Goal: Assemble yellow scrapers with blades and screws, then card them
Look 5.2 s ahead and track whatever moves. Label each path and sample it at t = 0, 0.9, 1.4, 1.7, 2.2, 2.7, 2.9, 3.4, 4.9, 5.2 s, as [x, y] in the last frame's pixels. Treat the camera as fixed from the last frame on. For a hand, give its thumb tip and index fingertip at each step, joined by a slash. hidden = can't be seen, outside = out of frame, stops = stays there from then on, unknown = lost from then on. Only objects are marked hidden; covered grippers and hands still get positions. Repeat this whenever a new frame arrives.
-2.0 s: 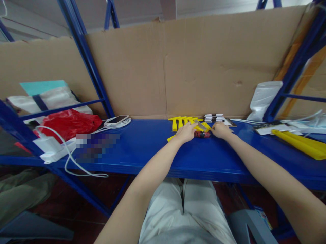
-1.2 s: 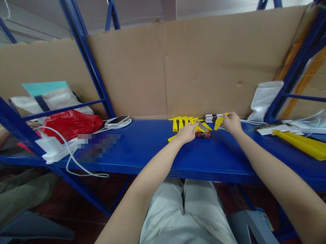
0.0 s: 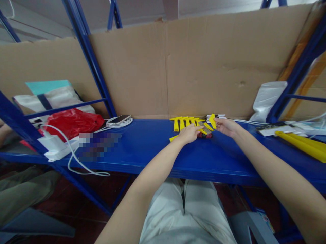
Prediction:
small yellow clamp plate: [212, 121] [207, 128] [206, 128] [206, 129] [206, 129] [206, 130] [206, 130] [207, 132] [206, 127] [204, 128]
thin metal scraper blade: hidden hidden hidden hidden hidden hidden [216, 130] [210, 125] hidden hidden
right hand: [213, 120]/[211, 120] [203, 123]/[207, 126] [205, 123]/[209, 123] [218, 123]/[216, 123] [224, 130]/[218, 128] [217, 131]/[219, 133] [216, 130]/[217, 132] [206, 124]/[207, 126] [201, 125]/[205, 128] [201, 126]/[204, 129]

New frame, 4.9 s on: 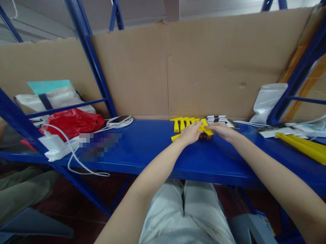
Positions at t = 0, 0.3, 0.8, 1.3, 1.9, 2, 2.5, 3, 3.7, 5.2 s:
yellow plastic scraper: [191, 133] [190, 133] [185, 127] [184, 127] [185, 130] [185, 131] [185, 135] stops
small yellow clamp plate: [206, 128] [204, 129] [196, 119] [186, 112] [187, 116] [187, 117] [192, 122] stops
left hand: [201, 131]/[204, 124] [197, 132]/[202, 123] [192, 125]/[195, 115] [189, 121]/[187, 119] [191, 124]/[189, 122] [191, 125]/[189, 122] [194, 129]/[193, 127] stops
right hand: [202, 126]/[205, 129] [201, 127]/[204, 130] [222, 126]/[218, 127] [226, 131]/[221, 130] [226, 132]/[222, 132] [226, 132]/[222, 132] [223, 131]/[222, 134] [221, 132]/[219, 134] stops

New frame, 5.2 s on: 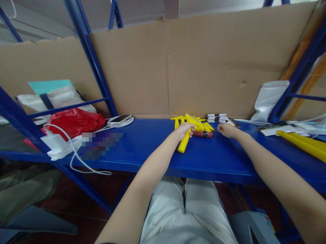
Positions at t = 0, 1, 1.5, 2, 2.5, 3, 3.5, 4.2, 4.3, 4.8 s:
left hand: [194, 128]/[194, 125] [194, 128]/[194, 125] [194, 128]/[193, 126] [194, 128]/[193, 125] [194, 129]/[194, 126] [197, 129]/[196, 126] [200, 131]/[200, 129] [200, 130]/[199, 128] stops
right hand: [221, 130]/[218, 132] [220, 130]/[218, 132] [221, 131]/[219, 132] [222, 130]/[220, 133] [220, 130]/[218, 133] [205, 124]/[207, 123] [202, 127]/[204, 123] [204, 124]/[205, 125] [204, 123]/[205, 124] [204, 123]/[202, 125]

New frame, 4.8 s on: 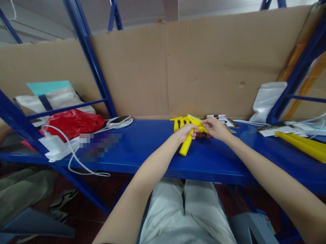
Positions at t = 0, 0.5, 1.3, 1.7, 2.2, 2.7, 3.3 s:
small yellow clamp plate: [194, 121] [191, 119] [185, 119] [187, 120] stops
red and black screwdriver: [202, 136] [202, 136] [204, 125] [221, 116] stops
left hand: [198, 129]/[196, 127] [196, 128]/[195, 125] [191, 126]/[189, 123] [191, 128]/[190, 125] stops
right hand: [203, 124]/[201, 125] [203, 127]/[197, 122] [209, 123]/[213, 123] [228, 103]/[233, 108] [236, 100]/[240, 106] stops

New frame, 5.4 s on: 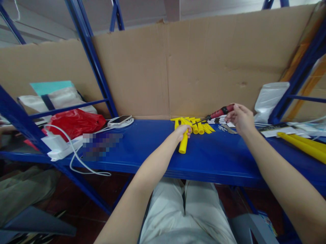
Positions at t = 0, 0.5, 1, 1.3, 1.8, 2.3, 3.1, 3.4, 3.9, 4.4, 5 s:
right hand: [231, 103]/[230, 105] [228, 103]/[233, 110] [228, 103]/[228, 107] [230, 102]/[232, 111] [232, 107]/[230, 108] [230, 103]/[233, 111] stops

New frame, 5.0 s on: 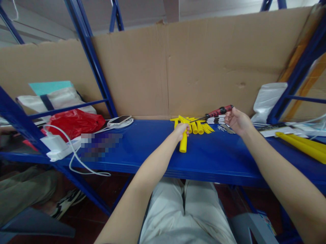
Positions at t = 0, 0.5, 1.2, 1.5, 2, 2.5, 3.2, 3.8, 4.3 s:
right hand: [230, 106]/[231, 111] [232, 105]/[230, 109] [229, 105]/[232, 111] [229, 103]/[232, 112] [226, 105]/[229, 109] [226, 106]/[232, 111] [223, 109]/[226, 113] [223, 108]/[226, 111] [225, 106]/[230, 111]

